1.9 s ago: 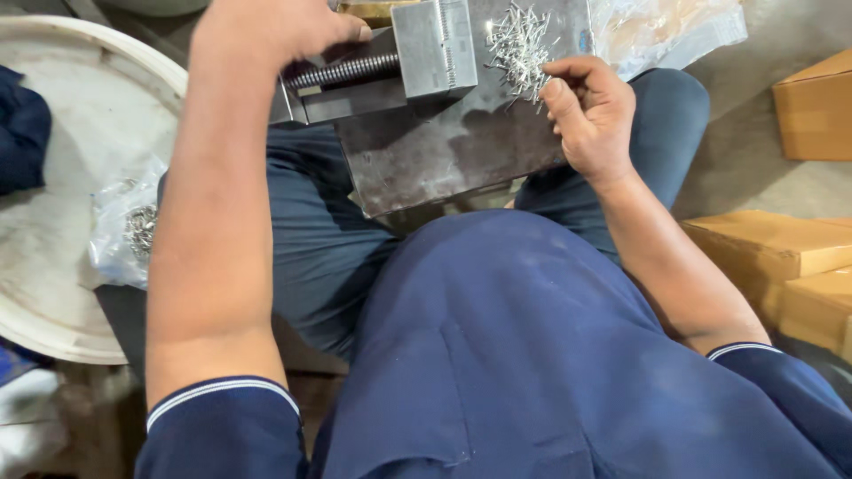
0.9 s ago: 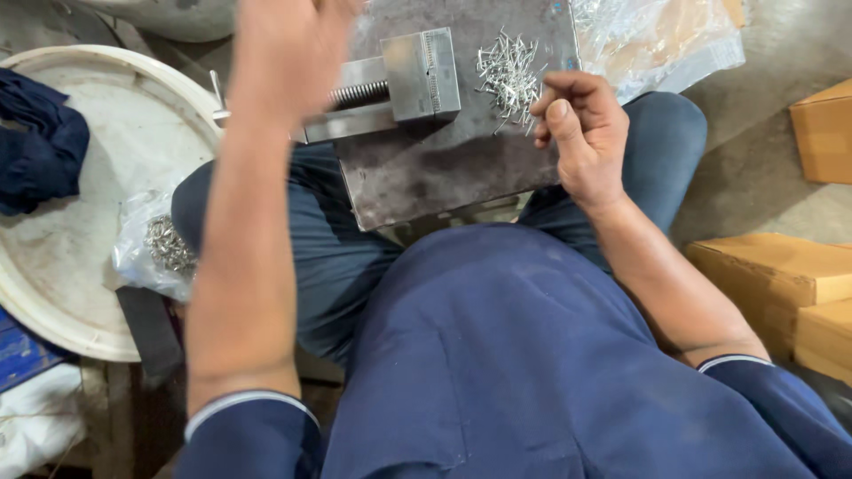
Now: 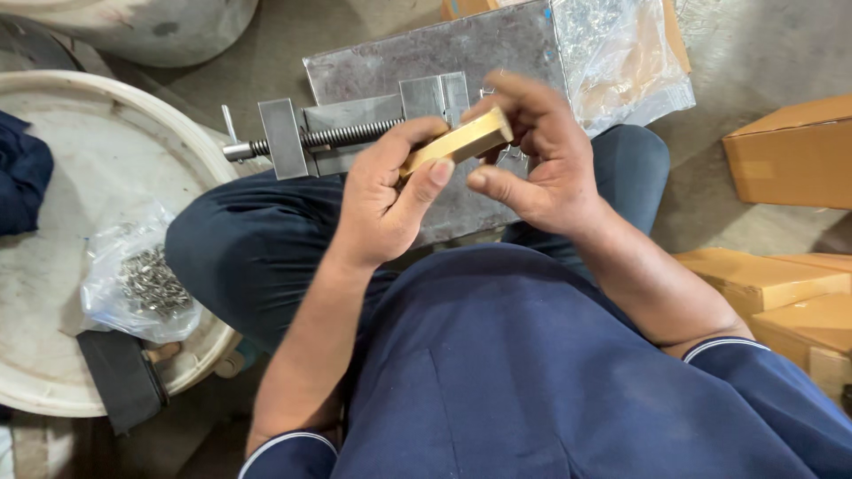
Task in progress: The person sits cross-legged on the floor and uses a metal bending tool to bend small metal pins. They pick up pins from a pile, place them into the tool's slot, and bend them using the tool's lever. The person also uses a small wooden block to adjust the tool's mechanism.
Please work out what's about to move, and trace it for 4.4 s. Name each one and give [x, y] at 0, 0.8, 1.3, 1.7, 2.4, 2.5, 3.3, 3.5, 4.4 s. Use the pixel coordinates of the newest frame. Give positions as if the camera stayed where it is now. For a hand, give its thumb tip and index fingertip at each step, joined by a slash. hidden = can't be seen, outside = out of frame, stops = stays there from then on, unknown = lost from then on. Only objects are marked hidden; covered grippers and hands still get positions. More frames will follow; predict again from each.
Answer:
brass hexagonal bar: [455, 145] [496, 60] [454, 57] hidden hidden hidden hidden hidden hidden
steel screw vise: [362, 132] [325, 130] [321, 132] [322, 130] [319, 134] stops
left hand: [451, 168]/[449, 138] [429, 158]/[420, 74] [423, 154]/[413, 86] [426, 156]/[414, 87] [426, 157]/[417, 85] [425, 157]/[412, 85] [424, 154]/[417, 87] [427, 156]/[417, 84] [428, 156]/[422, 91]
right hand: [475, 181]/[496, 85] [509, 8]/[499, 32] [459, 6]/[457, 62] [471, 1]/[466, 58] [453, 48]/[459, 99] [467, 50]/[469, 99] [479, 66]/[475, 119] [470, 69]/[468, 117] [496, 100]/[485, 146]

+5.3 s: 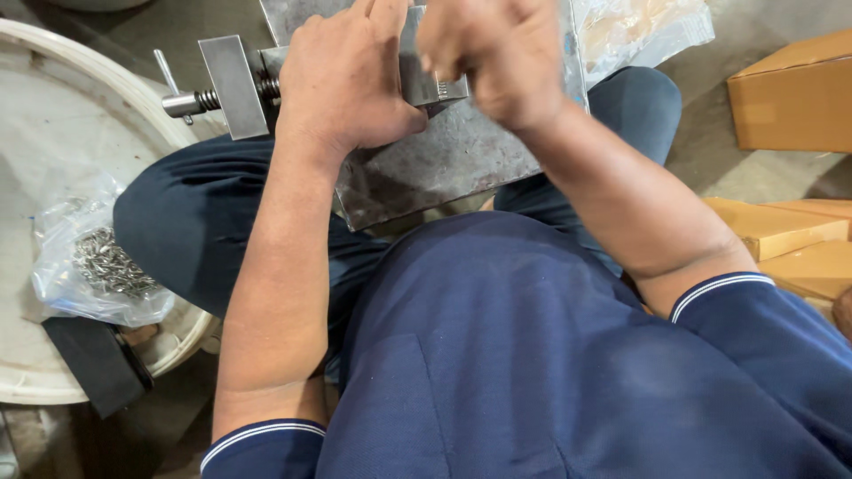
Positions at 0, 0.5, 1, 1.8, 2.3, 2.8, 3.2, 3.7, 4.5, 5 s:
brass hexagonal bar: hidden hidden hidden hidden outside [338, 37] stops
steel screw vise: [277, 82] [268, 84] [269, 82] [339, 87] [341, 73] [331, 76] [332, 74] [335, 60] [341, 85] [328, 78]
left hand: [410, 107]/[398, 18] [410, 112]/[394, 16] [411, 111]/[388, 22] [388, 114]/[331, 41] [167, 36]/[149, 21] [160, 17]/[188, 40] [162, 24]/[201, 83] [192, 26]/[203, 74] [157, 77]/[203, 67] [148, 87]/[181, 89]
right hand: outside/[456, 57] outside/[434, 45] unknown

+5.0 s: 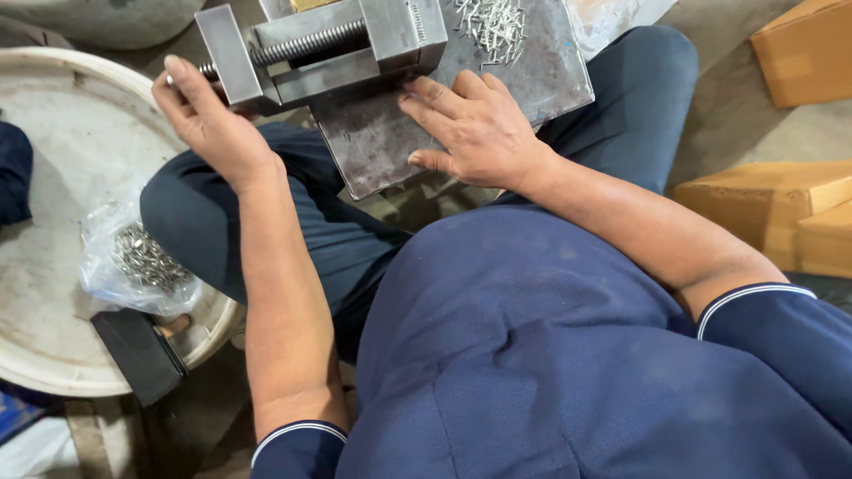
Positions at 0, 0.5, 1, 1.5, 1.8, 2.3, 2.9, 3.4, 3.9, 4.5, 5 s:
bunch of small metal pins: [415, 20] [415, 20] [415, 20] [415, 20] [415, 20] [415, 20] [415, 20] [424, 54] [433, 85] [414, 110] [167, 296]
left hand: [159, 60]/[191, 66] [202, 104]/[165, 96] [174, 54]/[175, 47] [165, 56]/[186, 70] [165, 59]/[190, 70] [193, 63]/[174, 65] [188, 79]/[133, 79] [364, 50]/[463, 69] [356, 41]/[460, 44] [369, 59]/[440, 70] [128, 285]/[143, 271]
right hand: [416, 163]/[404, 99] [442, 147]/[440, 88] [463, 120]/[466, 79] [463, 123]/[468, 87] [462, 123]/[467, 89] [464, 120]/[467, 88] [475, 110]/[477, 52] [420, 94]/outside [462, 142]/outside [541, 64]/[535, 23] [529, 51]/[526, 26]

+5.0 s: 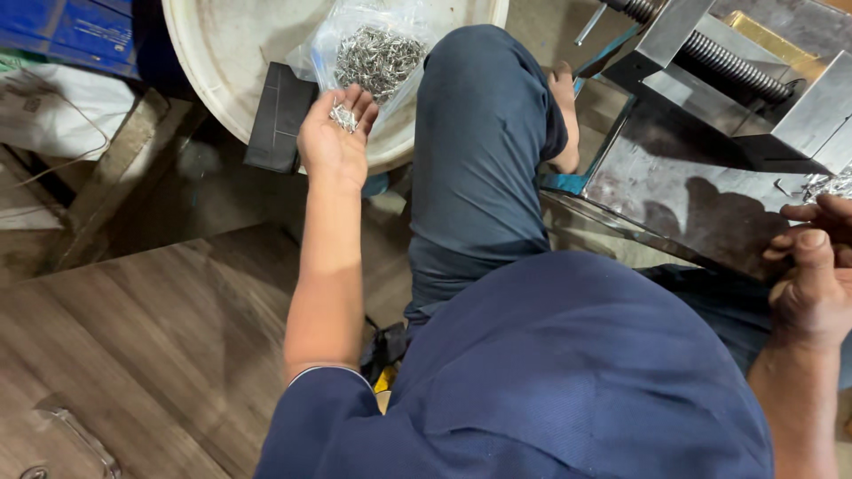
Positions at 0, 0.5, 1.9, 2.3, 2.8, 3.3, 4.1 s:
steel screw vise: [745, 77] [745, 77] [684, 85] [677, 88] [703, 79] [699, 79] [721, 75]
left hand: [326, 80]/[341, 80] outside/[315, 3] outside [543, 11]/outside outside outside [542, 15]/[535, 20]
right hand: [804, 234]/[818, 213] [798, 226]/[819, 208] [734, 219]/[752, 211] [733, 218]/[749, 211] [728, 213]/[743, 204] [726, 212]/[741, 203] [745, 221]/[753, 210]

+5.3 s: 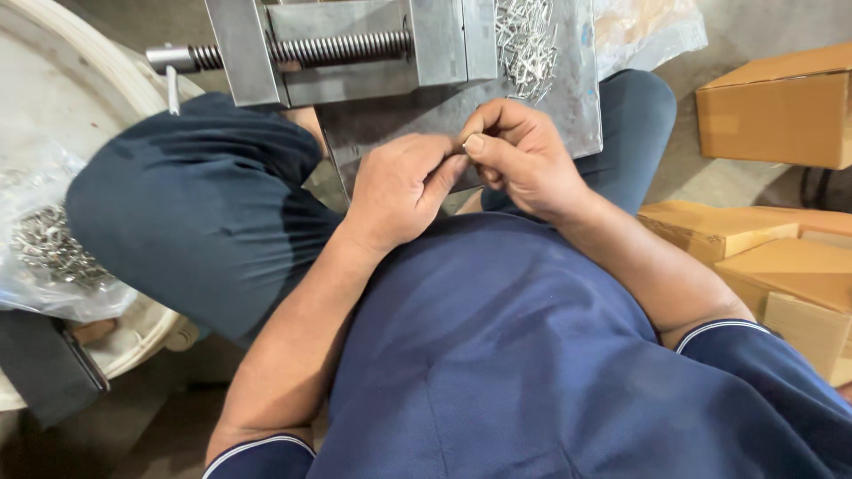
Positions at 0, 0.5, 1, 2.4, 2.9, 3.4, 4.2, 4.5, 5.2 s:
small bent metal pin: [461, 146] [454, 148] [474, 133] hidden hidden hidden hidden hidden hidden
small metal pin: hidden hidden hidden hidden [476, 106] [465, 140] outside [464, 5] [465, 17]
left hand: [468, 162]/[461, 145] [462, 157]/[454, 150] [460, 159]/[451, 141] [455, 162]/[446, 136] [460, 158]/[450, 125] [462, 159]/[447, 168] [469, 163]/[464, 145] [467, 166]/[461, 141] [453, 158]/[446, 146]
right hand: [475, 141]/[471, 138] [466, 144]/[459, 146] [481, 128]/[487, 120] [502, 114]/[503, 97] [477, 115]/[485, 106] [480, 132]/[474, 135] [493, 2]/[497, 2] [484, 14]/[486, 6] [489, 180]/[495, 118]

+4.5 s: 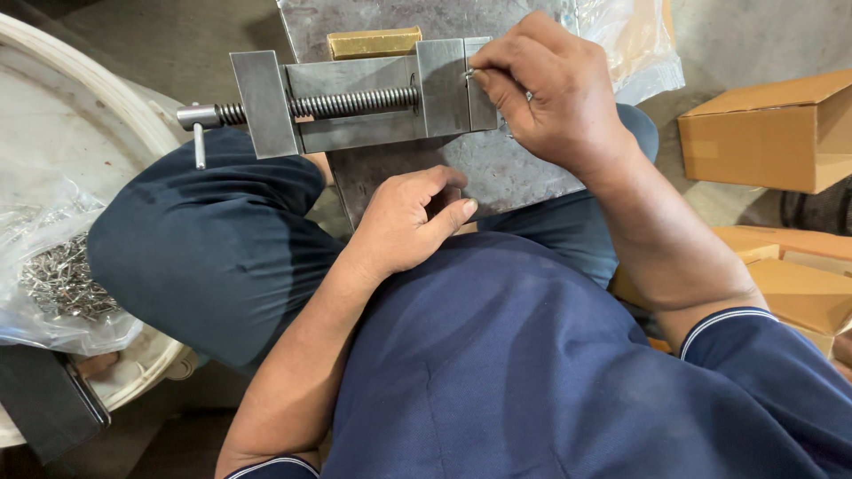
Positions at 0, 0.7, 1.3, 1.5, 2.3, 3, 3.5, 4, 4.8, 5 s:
small metal pin: hidden hidden [503, 152] [503, 152] [503, 162] [504, 159] [491, 179] [481, 172] [469, 61] hidden
left hand: [470, 208]/[463, 184] [456, 201]/[450, 189] [479, 168]/[466, 152] [481, 179]/[469, 165] [480, 187]/[471, 170] [480, 186]/[471, 171] [481, 191]/[479, 161] [472, 178]/[468, 186] [471, 169]/[464, 163] [465, 173]/[461, 164]
right hand: [486, 75]/[488, 69] [490, 217]/[495, 161] [527, 156]/[530, 153] [521, 155]/[528, 155] [525, 171]/[519, 162] [522, 162]/[520, 151] [503, 183]/[507, 178] [486, 175]/[495, 165] [509, 72]/[506, 61] [522, 133]/[526, 126]

